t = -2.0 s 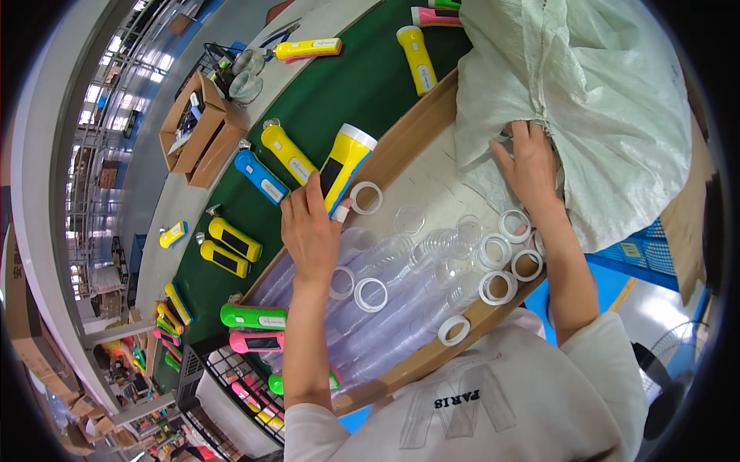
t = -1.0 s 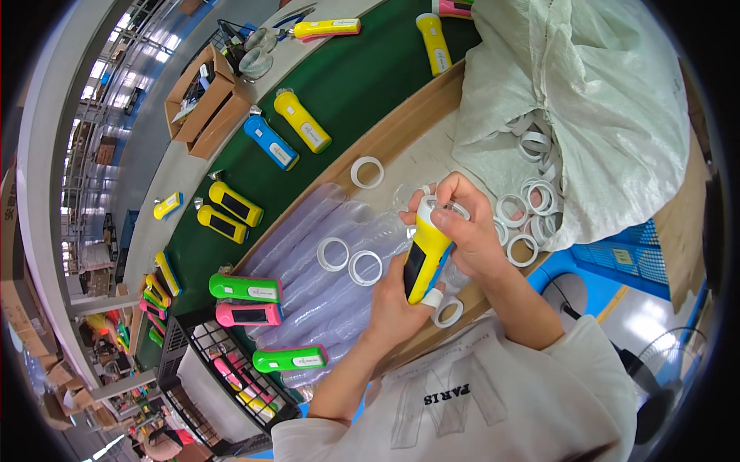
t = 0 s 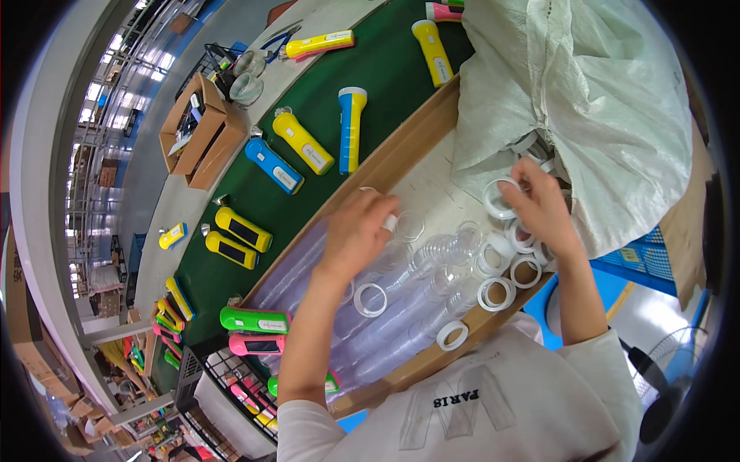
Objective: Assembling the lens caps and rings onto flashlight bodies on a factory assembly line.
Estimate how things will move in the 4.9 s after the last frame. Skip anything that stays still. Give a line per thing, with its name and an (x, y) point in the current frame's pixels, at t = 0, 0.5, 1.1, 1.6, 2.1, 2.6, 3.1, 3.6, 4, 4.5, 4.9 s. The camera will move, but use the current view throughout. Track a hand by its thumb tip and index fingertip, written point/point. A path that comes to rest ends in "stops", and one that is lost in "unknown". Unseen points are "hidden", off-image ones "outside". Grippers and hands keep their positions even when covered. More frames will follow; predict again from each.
green and yellow flashlight: (303, 142) (303, 142) (306, 130) (289, 245) (377, 294) (376, 282) (385, 292) (397, 289) (404, 274) (404, 312) (437, 334)
white plastic ring: (502, 198) (420, 197) (419, 204) (412, 201) (409, 203) (404, 219) (404, 221) (430, 244) (426, 226) (407, 238) (445, 260)
left hand: (386, 223)/(394, 205) (377, 222)/(380, 214) (332, 148)/(323, 138) (292, 290)/(292, 274) (352, 340)/(375, 324) (348, 334)/(358, 292) (375, 332)/(372, 295) (366, 325)/(393, 304) (386, 321)/(392, 287) (370, 334)/(414, 313) (437, 378)/(454, 335)
right hand: (504, 188)/(516, 183) (444, 174)/(430, 207) (445, 165)/(415, 202) (434, 169)/(411, 203) (425, 180)/(395, 199) (411, 202)/(383, 218) (415, 243)/(387, 228) (404, 227)/(392, 254) (406, 215)/(397, 241) (433, 245)/(395, 237) (454, 291)/(435, 275)

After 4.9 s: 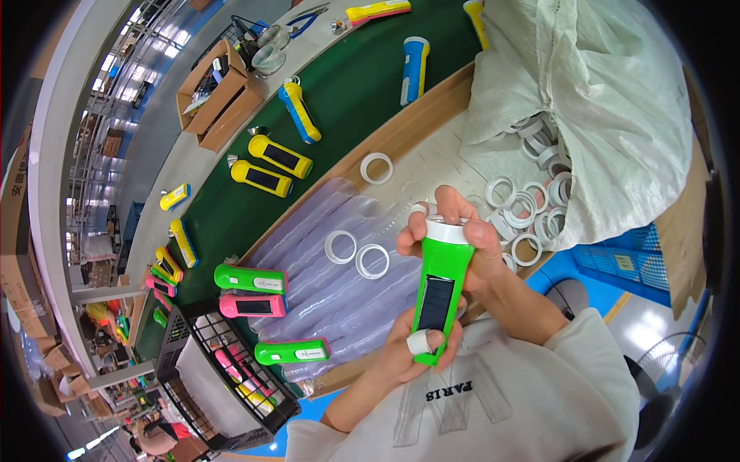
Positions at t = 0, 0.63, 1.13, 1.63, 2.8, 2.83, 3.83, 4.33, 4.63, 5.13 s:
green and yellow flashlight: (441, 292) (438, 252) (439, 250) (350, 107) (369, 65) stops
blue and yellow flashlight: (299, 112) (299, 112) (299, 112) (299, 112) (299, 112) (299, 112) (317, 96) (316, 207) (356, 244) (349, 252)
white plastic ring: (449, 230) (450, 200) (459, 199) (366, 69) (366, 35) stops
white plastic ring: hidden hidden hidden hidden (424, 168) (420, 171) (421, 154) (411, 168) (413, 182) (414, 208)
left hand: (440, 336)/(456, 297) (449, 305)/(438, 273) (441, 290)/(427, 261) (339, 131)/(320, 113) (368, 183)/(357, 182) (369, 180)/(357, 179) (332, 122)/(330, 114) (305, 266)/(301, 253) (336, 315)/(345, 298) (327, 304)/(329, 246)
right hand: (466, 228)/(446, 219) (451, 207)/(443, 191) (450, 209)/(458, 203) (490, 142)/(496, 129) (420, 181)/(417, 171) (416, 190)/(411, 179) (418, 176)/(425, 137) (411, 197)/(417, 143) (415, 213)/(417, 149) (423, 242)/(416, 196)

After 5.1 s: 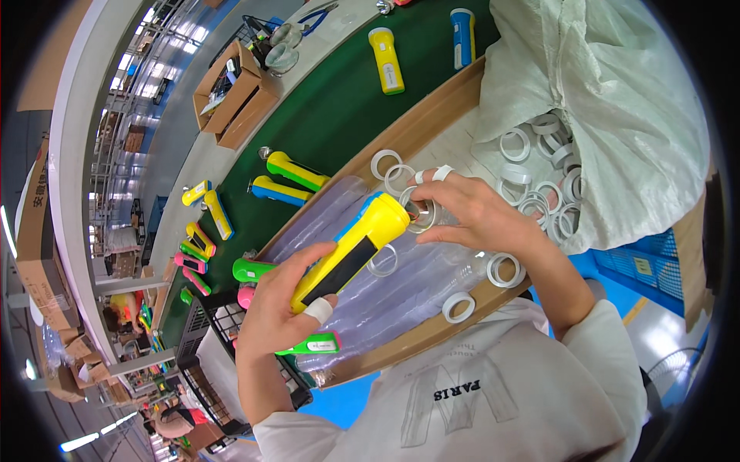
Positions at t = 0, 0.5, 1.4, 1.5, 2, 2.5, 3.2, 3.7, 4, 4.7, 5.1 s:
blue and yellow flashlight: (350, 254) (385, 258) (407, 237) (401, 274) (424, 237) (428, 264) (356, 105) (351, 95) (355, 95) stops
white plastic ring: (419, 209) (429, 229) (435, 208) (442, 246) (439, 184) (439, 229) (362, 59) (354, 55) (362, 56) (366, 58) (369, 57)
left hand: (330, 302)/(332, 247) (354, 307)/(372, 274) (378, 273)/(394, 243) (397, 299)/(388, 249) (427, 276)/(410, 238) (451, 297)/(437, 270) (376, 141)/(344, 119) (360, 134)/(335, 112) (363, 127)/(339, 108) (363, 133)/(341, 110) (365, 134)/(341, 112)
right hand: (427, 243)/(420, 198) (428, 266)/(412, 211) (429, 176)/(412, 194) (442, 208)/(418, 207) (450, 178)/(425, 163) (459, 219)/(462, 213) (409, 48)/(414, 42) outside (433, 1)/(434, 1) outside outside

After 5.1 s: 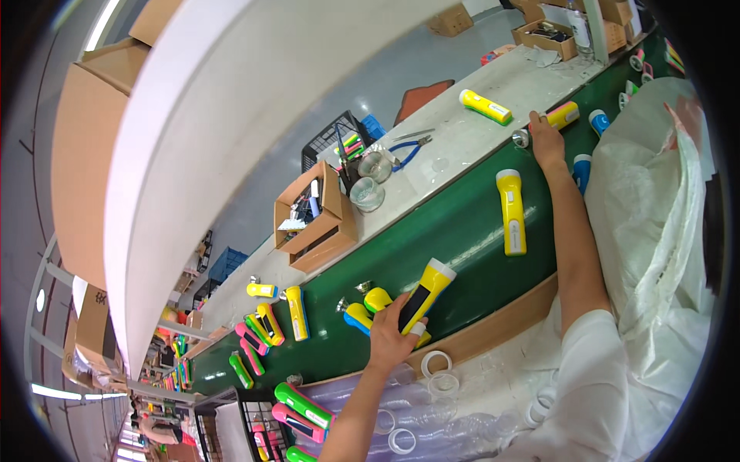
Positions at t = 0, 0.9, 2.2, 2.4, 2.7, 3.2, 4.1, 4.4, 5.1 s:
blue and yellow flashlight: (424, 297) (359, 321) (309, 412) stops
pink and yellow flashlight: (557, 118) outside outside stops
green and yellow flashlight: (379, 301) (379, 301) (379, 301) (379, 301) (381, 307) (368, 327) (370, 375) (396, 403) (419, 438)
white plastic ring: (442, 268) (377, 301) (304, 406) stops
white plastic ring: hidden hidden (443, 412) (454, 413) (444, 409) (442, 408) (437, 428) (450, 451) (431, 452)
left hand: (424, 322)/(406, 294) (363, 312)/(340, 296) (422, 400)/(424, 393) (418, 376)/(414, 363) (359, 331)/(359, 309) (339, 398)/(360, 369) (374, 434)/(367, 409) (396, 452)/(390, 427) outside
right hand: (535, 130)/(534, 121) (418, 432)/(417, 418) (435, 426)/(445, 399) (441, 425)/(453, 397) (436, 424)/(448, 391) (433, 427)/(447, 385) (428, 449)/(440, 418) outside/(436, 421) (420, 458)/(413, 449)

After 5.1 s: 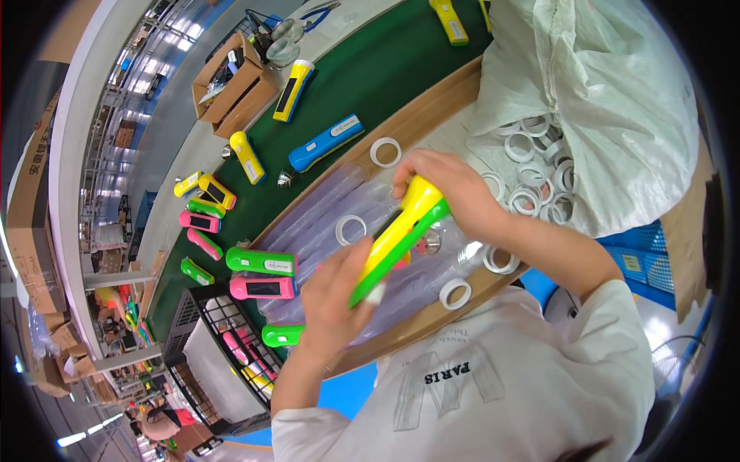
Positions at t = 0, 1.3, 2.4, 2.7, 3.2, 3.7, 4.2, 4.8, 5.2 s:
green and yellow flashlight: (399, 240) (394, 229) (432, 265) (425, 245) (447, 245) (452, 233) (392, 81) (431, 52) (431, 52)
white plastic ring: (429, 185) (424, 183) (440, 217) (434, 188) (449, 186) (467, 187) (381, 51) (418, 28) (418, 28)
white plastic ring: hidden hidden hidden hidden hidden hidden hidden (449, 174) (430, 191)
left hand: (379, 289)/(371, 249) (378, 270)/(364, 235) (450, 309)/(436, 263) (421, 285)/(429, 250) (465, 307)/(457, 266) (454, 283)/(431, 240) (380, 118)/(368, 106) (388, 199)/(393, 186) (378, 186)/(383, 178)
right hand: (421, 191)/(407, 197) (418, 168)/(395, 180) (443, 221)/(446, 209) (448, 171)/(432, 176) (449, 198)/(444, 192) (450, 196)/(458, 189) (472, 204)/(483, 186) (447, 193)/(444, 171) (432, 212)/(424, 165)

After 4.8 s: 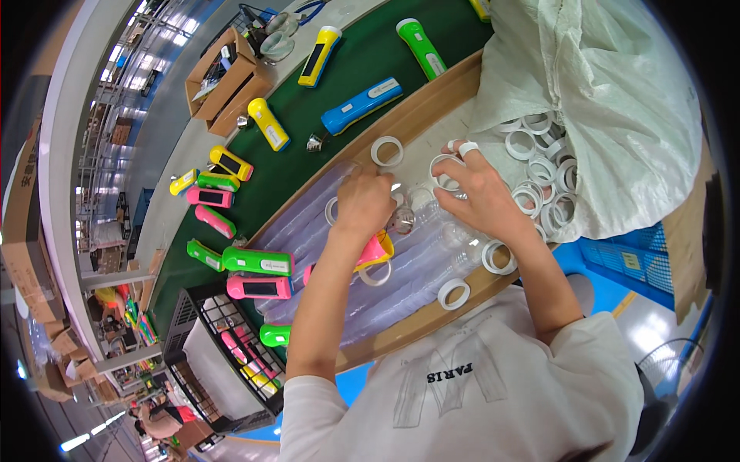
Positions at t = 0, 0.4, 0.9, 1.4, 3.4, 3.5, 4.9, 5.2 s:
pink and yellow flashlight: (368, 253) (368, 253) (349, 250) (362, 241) (396, 246) (396, 245) (321, 9) (304, 9)
white plastic ring: (447, 172) (427, 189) (426, 188) (417, 200) (421, 191) (421, 191) (463, 149) (464, 154)
left hand: (385, 196)/(390, 183) (374, 184)/(379, 175) (348, 259)/(330, 229) (362, 270)/(334, 233) (394, 264)/(379, 234) (396, 265)/(380, 234) (324, 33)/(314, 20) (308, 35)/(298, 21)
right hand: (445, 191)/(442, 169) (430, 210)/(422, 163) (431, 214)/(421, 158) (420, 225)/(411, 169) (408, 165)/(389, 187) (407, 164)/(389, 187) (480, 127)/(460, 142) (476, 129)/(456, 149)

